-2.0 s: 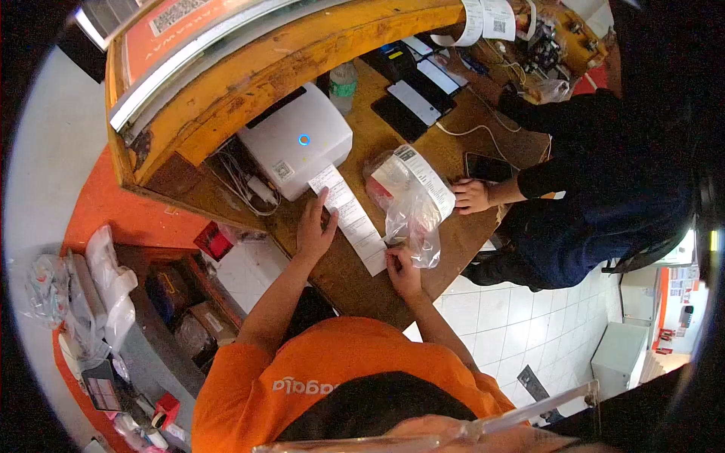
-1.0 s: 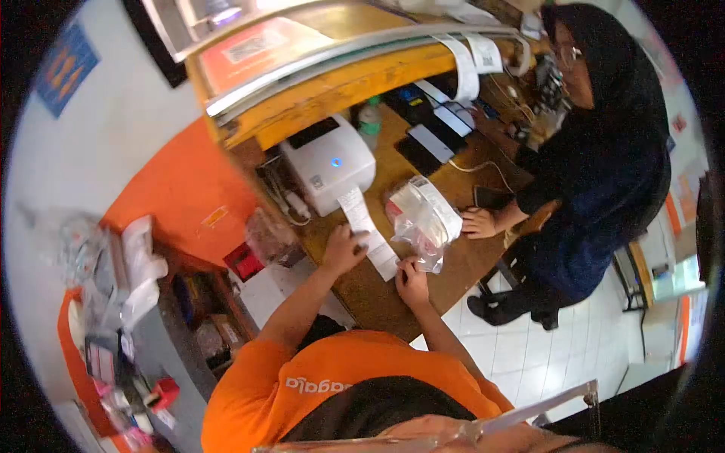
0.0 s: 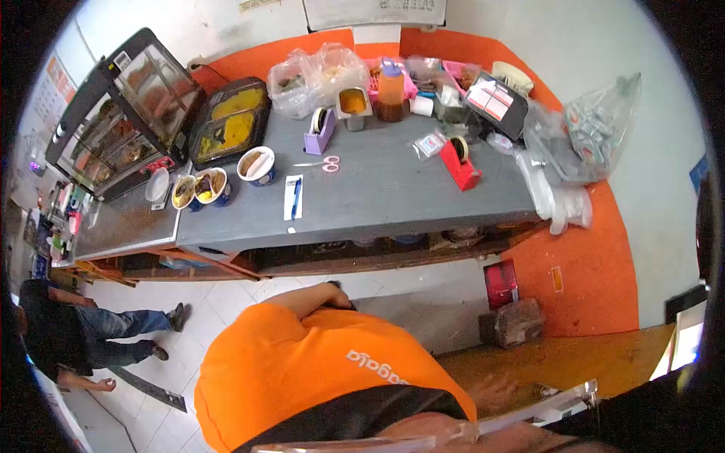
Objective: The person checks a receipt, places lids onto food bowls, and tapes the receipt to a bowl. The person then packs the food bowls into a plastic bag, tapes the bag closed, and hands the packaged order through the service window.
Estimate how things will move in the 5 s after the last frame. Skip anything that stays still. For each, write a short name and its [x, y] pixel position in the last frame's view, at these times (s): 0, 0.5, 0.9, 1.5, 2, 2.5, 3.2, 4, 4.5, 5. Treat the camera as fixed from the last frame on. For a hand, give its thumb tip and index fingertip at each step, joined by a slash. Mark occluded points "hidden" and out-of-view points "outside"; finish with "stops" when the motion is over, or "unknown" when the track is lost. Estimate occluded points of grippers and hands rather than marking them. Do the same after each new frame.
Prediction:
long curled paper receipt: [421, 105] [421, 105] [423, 108] [328, 132] [265, 148] [251, 153] [311, 149] [410, 137] stops
clear plastic sleeve of lids: hidden hidden hidden hidden hidden hidden hidden [538, 137] [531, 121] [561, 113]
left hand: [350, 313]/[345, 307] [289, 262]/[290, 264] [280, 218]/[284, 221] [300, 154]/[290, 131] [242, 141]/[250, 137] [220, 140]/[224, 133] [255, 110]/[255, 98] [405, 171]/[398, 159] [406, 175]/[398, 160] [404, 177]/[396, 162]
right hand: [488, 362]/[506, 358] [392, 206]/[406, 195] [419, 113]/[431, 111] [341, 117]/[343, 125] [271, 142]/[271, 141] [258, 155]/[257, 151] [321, 164]/[323, 160] [541, 109]/[543, 108] [540, 118]/[547, 117] [567, 128]/[566, 120]

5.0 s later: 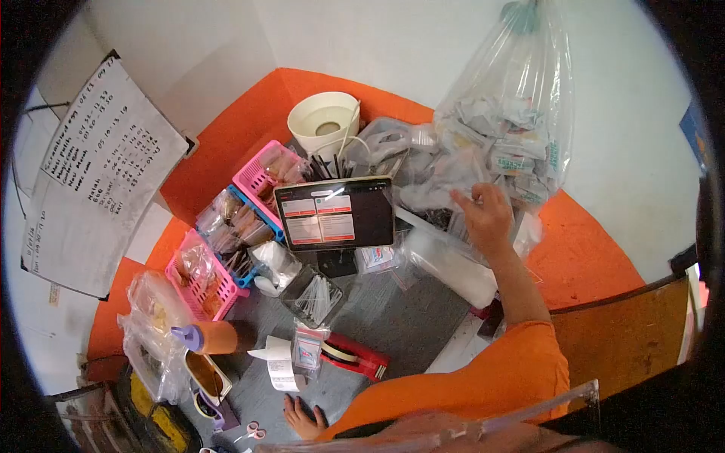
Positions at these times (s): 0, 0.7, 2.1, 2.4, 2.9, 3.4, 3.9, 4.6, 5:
paper bowl with half-filled meat tray: outside outside outside [224, 442] outside outside outside outside outside
clear plastic sleeve of lids: [444, 181] [432, 174] hidden hidden hidden hidden hidden hidden [406, 313]
left hand: [316, 408]/[296, 400] [316, 410]/[296, 401] outside outside outside outside outside outside outside
right hand: [470, 206]/[460, 193] [413, 191]/[421, 182] outside/[215, 451] [209, 439]/[206, 435] outside outside outside outside [359, 375]/[363, 370]

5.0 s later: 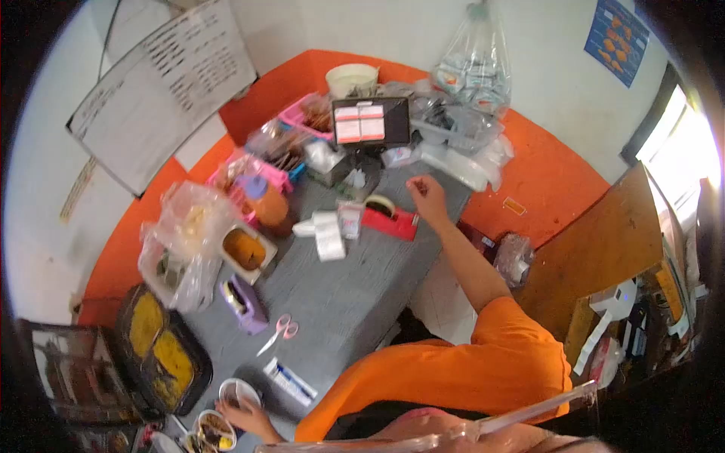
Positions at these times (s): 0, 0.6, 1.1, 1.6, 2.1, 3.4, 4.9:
clear round plastic lid: hidden hidden [424, 95] [410, 191] [418, 216] [274, 445] outside
clear round plastic lid: hidden hidden hidden [404, 206] [417, 224] [277, 433] hidden
clear round plastic lid: hidden hidden hidden [377, 258] [402, 264] [319, 336] [319, 336]
clear plastic sleeve of lids: [436, 113] [427, 104] [449, 101] [449, 101] [449, 101] hidden hidden
left hand: [239, 400]/[220, 401] [273, 357]/[256, 366] [310, 286]/[289, 290] [412, 191]/[378, 178] [420, 236]/[395, 220] [299, 451]/[295, 452] outside
right hand: [409, 185]/[411, 183] [427, 102]/[425, 101] [435, 94]/[430, 90] [436, 196]/[434, 190] [428, 211]/[428, 212] [327, 441]/[306, 446] [279, 424]/[277, 423]

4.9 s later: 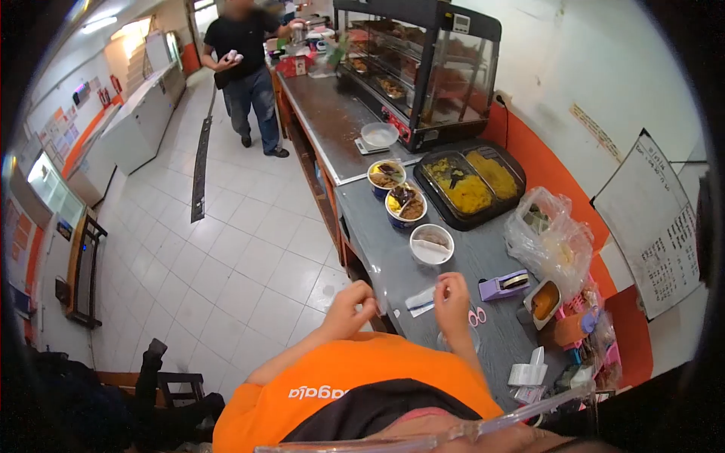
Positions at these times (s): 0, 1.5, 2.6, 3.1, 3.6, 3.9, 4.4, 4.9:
paper bowl with meat, egg and green sauce packet: [386, 176] [387, 176] [371, 178] stops
clear round plastic lid: [379, 294] [384, 166] [372, 179] stops
clear round plastic lid: hidden [360, 157] [360, 157] [360, 157] [360, 166] [348, 140] [415, 192] [406, 201]
left hand: [373, 304]/[370, 304] [371, 173]/[371, 181] [375, 178]/[370, 159] [376, 181]/[371, 157] [353, 164]/[348, 153] [355, 142]/[352, 138] [406, 181]/[403, 172] [400, 190]/[401, 181]
right hand: [440, 286]/[441, 285] [378, 175]/[384, 166] [383, 184]/[385, 183] [375, 167]/[378, 169] [422, 202]/[430, 202] [420, 192]/[429, 190] [433, 187]/[433, 187] [425, 194]/[424, 194]

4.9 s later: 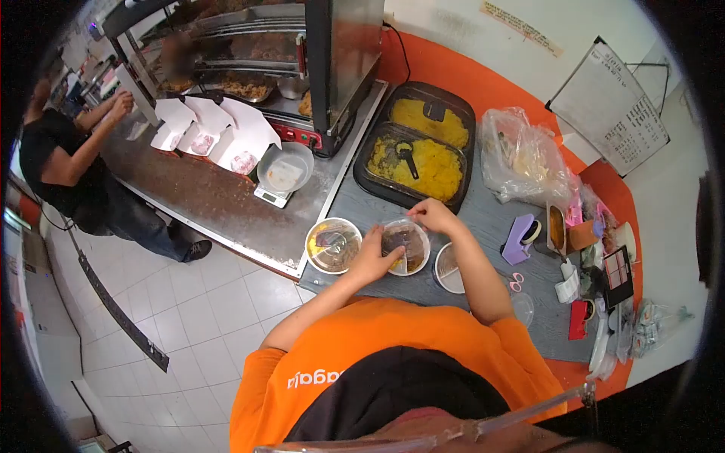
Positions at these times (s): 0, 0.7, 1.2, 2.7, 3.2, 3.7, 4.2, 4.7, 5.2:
clear round plastic lid: [403, 246] [402, 248] [399, 249] [414, 232] [415, 228] [420, 224] [373, 292] stops
left hand: [401, 249]/[379, 226] [395, 233]/[389, 218] [380, 259]/[381, 242] [422, 268]/[403, 222] [415, 279]/[411, 229] [404, 271]/[398, 222] [383, 232]/[381, 227] [379, 223]/[379, 220] [342, 227]/[336, 217]
right hand: [414, 219]/[410, 218] [437, 221]/[433, 214] [422, 223]/[418, 218] [425, 265]/[421, 235] [427, 252]/[420, 233] [436, 240]/[430, 229] [429, 246]/[436, 246] [434, 243]/[439, 235] [401, 234]/[404, 229]

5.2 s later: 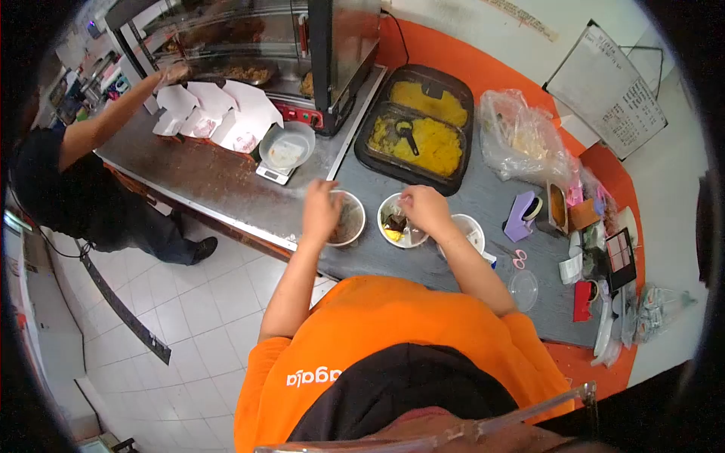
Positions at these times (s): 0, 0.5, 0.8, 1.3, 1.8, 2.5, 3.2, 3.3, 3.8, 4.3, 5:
clear round plastic lid: [340, 219] [339, 218] [337, 216] [338, 217] [337, 224] [391, 217] [399, 220] stops
left hand: [344, 197]/[338, 187] [327, 203]/[309, 209] [327, 202]/[308, 204] [346, 202]/[322, 195] [349, 195]/[330, 196] [308, 200]/[301, 199] [311, 212]/[310, 211] [311, 211]/[310, 211] [307, 218]/[305, 220] [305, 220]/[305, 221] [308, 211]/[308, 214]
right hand: [403, 203]/[406, 198] [350, 225]/[367, 216] [351, 225]/[365, 199] [354, 234]/[362, 200] [353, 233]/[351, 197] [368, 206]/[358, 205] [412, 202]/[400, 198] [413, 201]/[402, 199] [355, 209]/[362, 204] [358, 207]/[359, 200] [358, 203]/[369, 203]

